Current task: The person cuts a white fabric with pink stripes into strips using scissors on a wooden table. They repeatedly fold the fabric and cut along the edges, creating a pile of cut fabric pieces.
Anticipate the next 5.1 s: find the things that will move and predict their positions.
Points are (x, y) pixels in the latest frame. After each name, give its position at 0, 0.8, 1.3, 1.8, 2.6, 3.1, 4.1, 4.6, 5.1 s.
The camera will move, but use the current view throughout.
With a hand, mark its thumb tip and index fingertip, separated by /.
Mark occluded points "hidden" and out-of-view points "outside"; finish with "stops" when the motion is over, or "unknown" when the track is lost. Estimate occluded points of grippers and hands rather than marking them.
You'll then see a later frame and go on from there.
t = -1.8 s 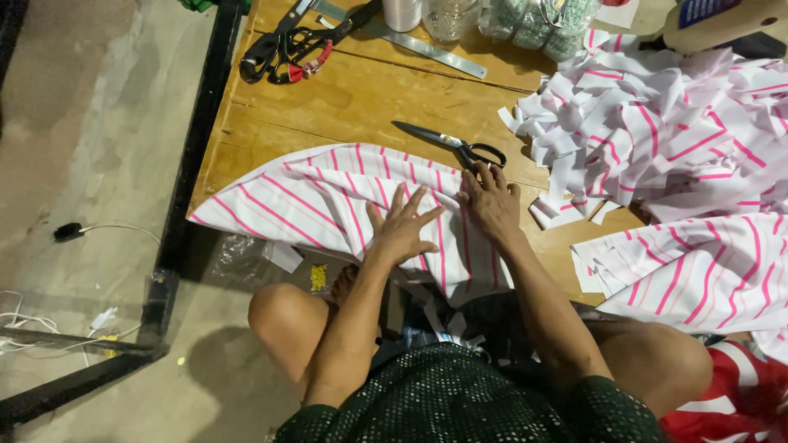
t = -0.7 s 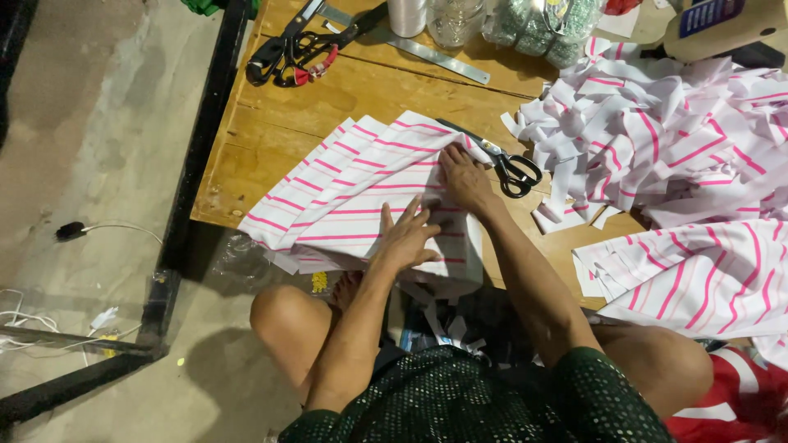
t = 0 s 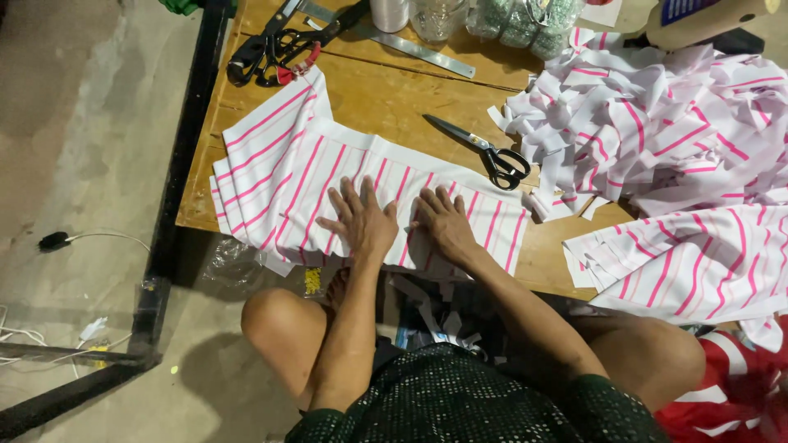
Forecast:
black-handled tailor scissors: (483, 148) (483, 150) (490, 166) (584, 261) (567, 247) (557, 251) (536, 262) (520, 260) (501, 257)
left hand: (390, 207)/(366, 181) (406, 211)/(375, 177) (409, 214)/(381, 177) (444, 233)/(404, 192) (447, 246)/(410, 201) (451, 249)/(412, 204) (460, 259)/(426, 210) (467, 265)/(433, 217) (471, 270)/(438, 221)
right hand: (413, 223)/(417, 199) (492, 183)/(495, 171) (496, 193)/(506, 182) (570, 268)/(580, 270) (545, 260)/(559, 260) (538, 264)/(549, 262) (535, 261)/(548, 263) (521, 255)/(530, 261) (507, 248)/(519, 251)

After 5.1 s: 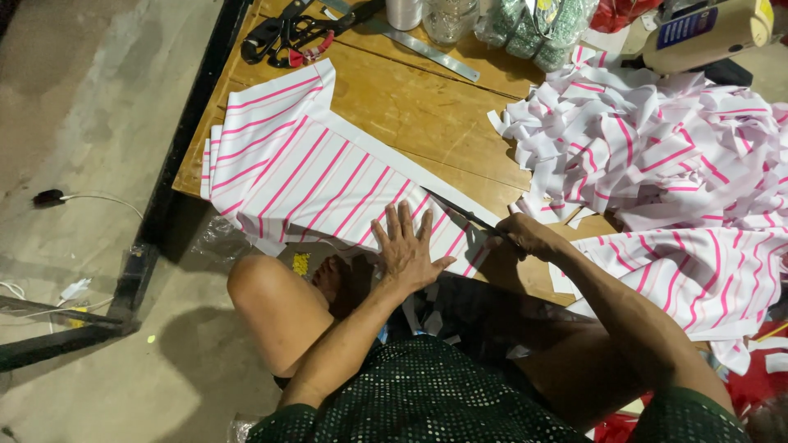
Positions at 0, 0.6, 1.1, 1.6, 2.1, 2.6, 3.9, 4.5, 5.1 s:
black-handled tailor scissors: (475, 220) (463, 214) (454, 206) (445, 201) (437, 196) (442, 202) (438, 249) (432, 240) (428, 233)
left hand: (455, 262)/(428, 212) (460, 266)/(435, 218) (465, 271)/(442, 224) (472, 280)/(448, 249) (469, 288)/(454, 255) (376, 177)/(352, 143) (382, 182)/(375, 152) stops
right hand: (491, 243)/(504, 249) (475, 238)/(489, 244) (466, 232)/(484, 237) (459, 223)/(475, 231) (455, 208)/(463, 225) (445, 218)/(463, 225) (430, 287)/(447, 298) (425, 271)/(440, 282) (423, 260)/(433, 271)

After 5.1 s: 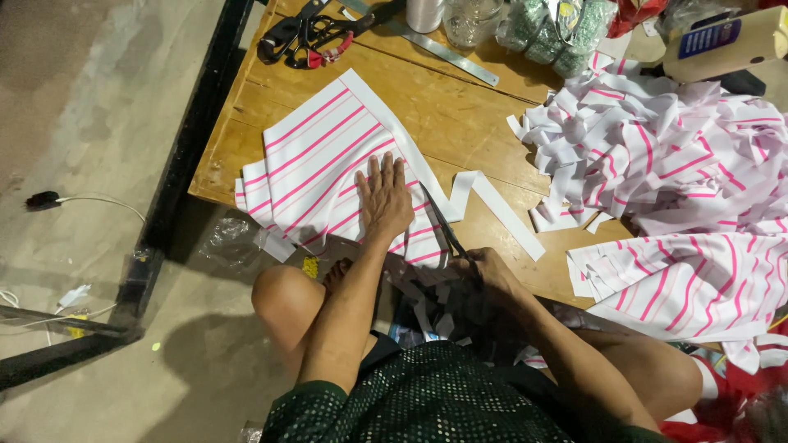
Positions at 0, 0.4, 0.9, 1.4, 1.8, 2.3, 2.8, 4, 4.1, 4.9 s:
black-handled tailor scissors: (452, 239) (447, 231) (441, 222) (436, 213) (434, 204) (430, 196) (425, 184) (416, 173) (415, 172) (402, 152)
left hand: (407, 193)/(398, 162) (410, 194)/(399, 163) (415, 199)/(402, 166) (414, 201)/(403, 166) (416, 204)/(406, 169) (415, 205)/(406, 171) (411, 208)/(405, 171) (383, 149)/(360, 116) stops
right hand: (448, 266)/(457, 276) (439, 256)/(451, 269) (435, 244)/(446, 258) (430, 236)/(441, 248) (426, 224)/(439, 239) (422, 217)/(438, 227) (418, 203)/(431, 216) (403, 195)/(423, 205) (407, 197)/(426, 206) (395, 172)/(410, 184)

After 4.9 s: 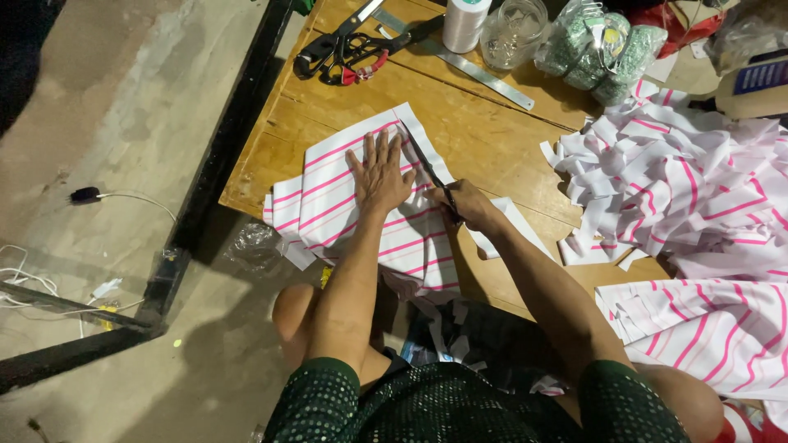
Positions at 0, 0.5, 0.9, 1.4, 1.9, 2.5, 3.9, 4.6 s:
white fabric piece with pink stripes: (369, 203) (369, 203) (368, 204) (367, 203) (369, 202) (371, 199) (367, 205) (423, 241)
black-handled tailor scissors: (435, 178) (430, 170) (427, 159) (443, 144) (498, 145) (504, 146) stops
left hand: (414, 172)/(397, 137) (412, 172)/(396, 138) (409, 173)/(397, 136) (410, 170)/(395, 136) (406, 170)/(392, 136) (405, 169)/(393, 136) (401, 162)/(374, 137) (452, 224)/(454, 219)
right hand: (425, 196)/(439, 209) (421, 184)/(432, 195) (418, 174)/(431, 188) (436, 165)/(448, 175) (515, 177)/(515, 170) (514, 184)/(517, 176) (524, 207)/(530, 182) (488, 233)/(487, 223)

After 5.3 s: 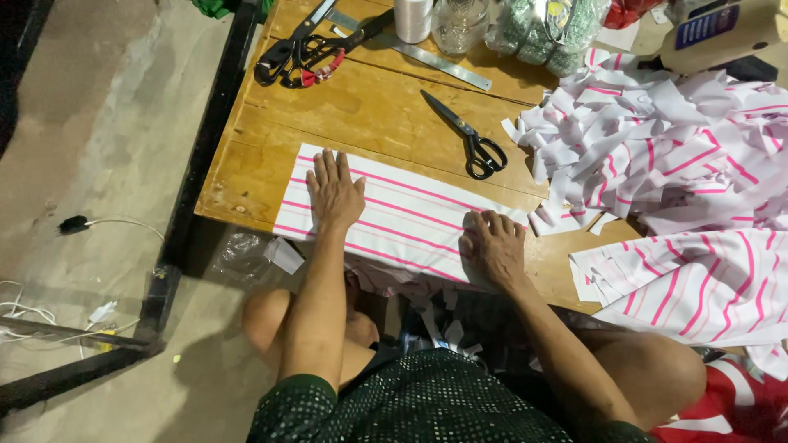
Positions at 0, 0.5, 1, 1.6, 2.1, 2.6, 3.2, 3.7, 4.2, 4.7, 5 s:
white fabric piece with pink stripes: (394, 219) (377, 200) (377, 202) (384, 204) (385, 195) (385, 201) (367, 188) (356, 189) stops
black-handled tailor scissors: (469, 134) (469, 134) (469, 134) (469, 134) (469, 134) (469, 134) (469, 134) (469, 134) (466, 132) (508, 195) (560, 254)
left hand: (362, 179)/(340, 155) (350, 145)/(332, 116) (320, 149)/(303, 143) (342, 160)/(324, 133) (332, 143)/(311, 123) (329, 192)/(320, 163) (314, 160)/(322, 135) (422, 208)/(400, 181) (443, 231)/(407, 196) (449, 234)/(409, 196) (450, 236)/(407, 197)
right hand: (462, 242)/(468, 213) (423, 241)/(441, 202) (424, 229)/(441, 193) (427, 248)/(441, 207) (438, 223)/(448, 183) (439, 227)/(448, 185) (406, 235)/(418, 197) (418, 233)/(420, 200) (483, 154)/(484, 147) (524, 220)/(516, 220) (571, 286)/(588, 289)

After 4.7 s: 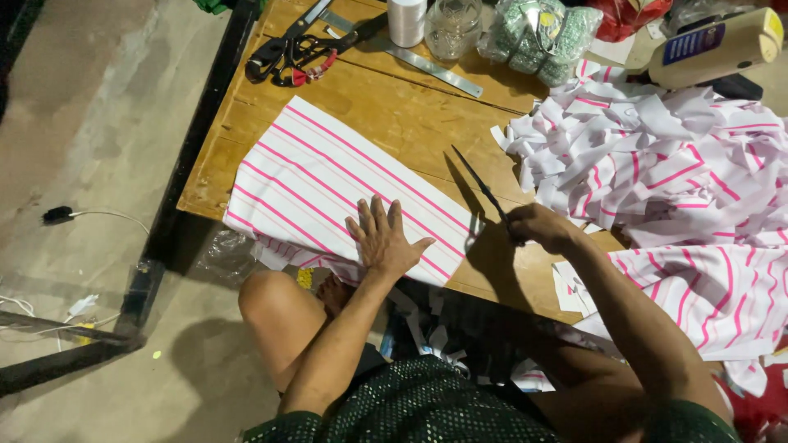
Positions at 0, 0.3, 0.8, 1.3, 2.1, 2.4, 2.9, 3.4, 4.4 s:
black-handled tailor scissors: (495, 204) (544, 265) (521, 280) (509, 264) (494, 255) (489, 255) (475, 248) (467, 243) (454, 235)
right hand: (510, 230)/(502, 229) (553, 298)/(570, 302) (532, 305)/(543, 312) (525, 294)/(539, 299) (505, 288)/(523, 293) (507, 285)/(521, 292) (486, 273)/(506, 281) (477, 267)/(496, 273) (462, 261)/(484, 267)

